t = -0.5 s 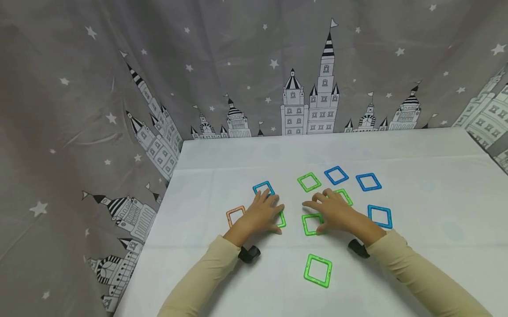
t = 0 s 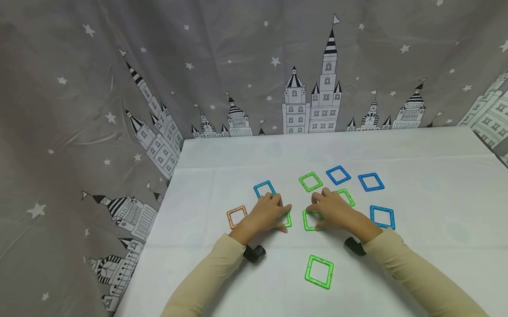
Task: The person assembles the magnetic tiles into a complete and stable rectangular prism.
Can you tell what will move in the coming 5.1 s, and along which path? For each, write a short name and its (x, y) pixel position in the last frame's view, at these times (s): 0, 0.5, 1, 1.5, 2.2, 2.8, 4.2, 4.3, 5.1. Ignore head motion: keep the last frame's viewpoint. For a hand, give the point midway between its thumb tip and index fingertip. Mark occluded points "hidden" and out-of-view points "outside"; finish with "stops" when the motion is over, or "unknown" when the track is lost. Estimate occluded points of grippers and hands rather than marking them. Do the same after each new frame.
green square magnetic tile: (281, 218) (291, 216) stops
orange square magnetic tile: (237, 217) (237, 217) (237, 217) (237, 217) (239, 216) (268, 213) (278, 213) stops
left hand: (281, 218) (289, 216) (289, 216) (284, 215) (235, 218) (264, 213) (271, 210) stops
right hand: (301, 219) (297, 215) (296, 215) (297, 214) (297, 215) (298, 214) (298, 214) (298, 213) (322, 190)

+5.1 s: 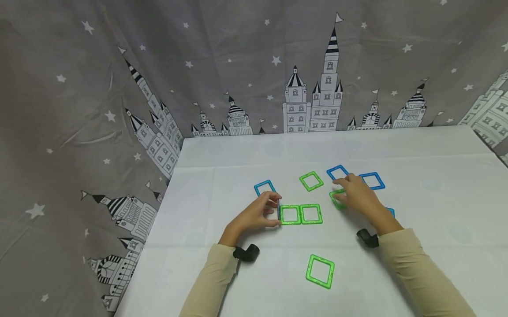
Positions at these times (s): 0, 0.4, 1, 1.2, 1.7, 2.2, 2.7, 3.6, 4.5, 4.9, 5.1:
green square magnetic tile: (342, 198) (342, 199) (340, 202) (337, 200) (314, 192) (290, 199) (288, 202) stops
light blue square magnetic tile: (265, 189) (265, 189) (265, 189) (265, 189) (265, 189) (265, 189) (265, 189) (265, 189) (268, 189) (284, 185) (293, 182)
right hand: (323, 190) (336, 192) (337, 199) (333, 195) (304, 188) (280, 197) (277, 200) (270, 183) (262, 189) (277, 186) (286, 184)

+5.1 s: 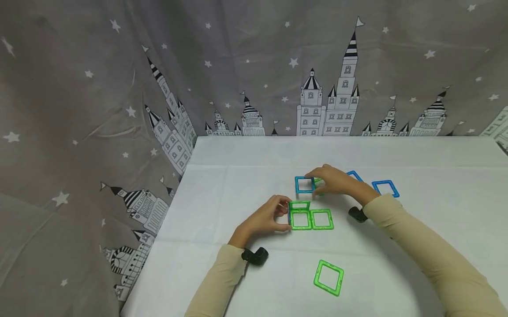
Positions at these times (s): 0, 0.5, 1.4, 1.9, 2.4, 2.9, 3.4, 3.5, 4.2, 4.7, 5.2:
light blue square magnetic tile: (305, 185) (312, 192) (301, 212) stops
green square magnetic tile: (329, 277) (329, 277) (329, 277) (329, 277) (329, 277) (330, 275) (314, 250) (310, 244) (302, 223) stops
right hand: (298, 186) (305, 194) (295, 213) (297, 213) (311, 219) (324, 264) (309, 241) (305, 236) (295, 221) (295, 221) (298, 225)

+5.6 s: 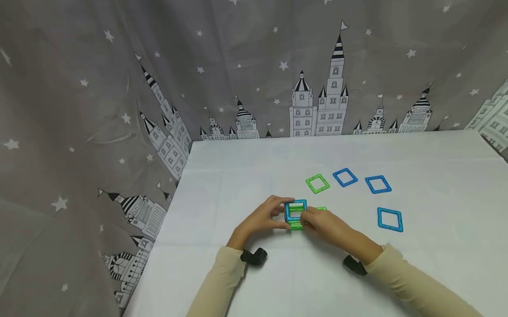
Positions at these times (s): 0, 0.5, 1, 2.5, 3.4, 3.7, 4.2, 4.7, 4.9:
green square magnetic tile: (317, 183) (317, 183) (317, 187) (317, 203) stops
right hand: (295, 225) (306, 183) (304, 183) (309, 198) (309, 203) (310, 200) (329, 176) (332, 183) (330, 186)

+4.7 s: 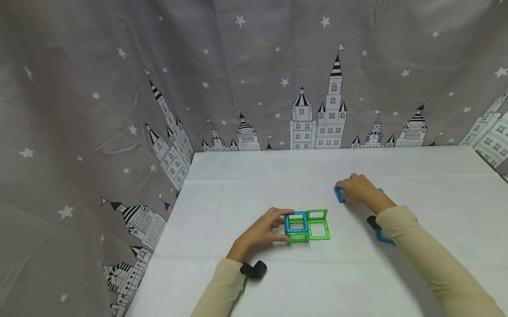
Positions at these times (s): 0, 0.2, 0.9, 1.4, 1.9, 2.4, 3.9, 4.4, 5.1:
blue square magnetic tile: (344, 194) (344, 197) (321, 219) stops
blue square magnetic tile: (376, 195) (376, 195) (376, 195) (376, 195) (376, 195) (376, 195) (367, 209) (355, 234) (320, 236)
right hand: (331, 194) (330, 197) (305, 219) (302, 222) (305, 221) (328, 212) (354, 209) (343, 227) (314, 240)

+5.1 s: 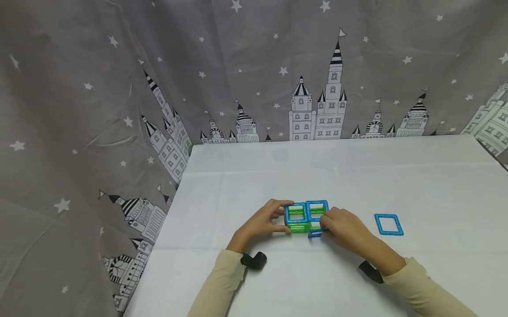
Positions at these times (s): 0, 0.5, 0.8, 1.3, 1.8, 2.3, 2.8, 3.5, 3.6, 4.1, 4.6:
light blue square magnetic tile: (389, 225) (389, 225) (389, 225) (389, 225) (389, 225) (389, 225) (389, 224) (343, 214) (338, 213) (334, 214) hidden
right hand: (313, 232) (314, 226) (314, 226) (316, 225) (317, 224) (322, 223) (377, 226) (333, 214) (329, 214) (324, 213) unknown

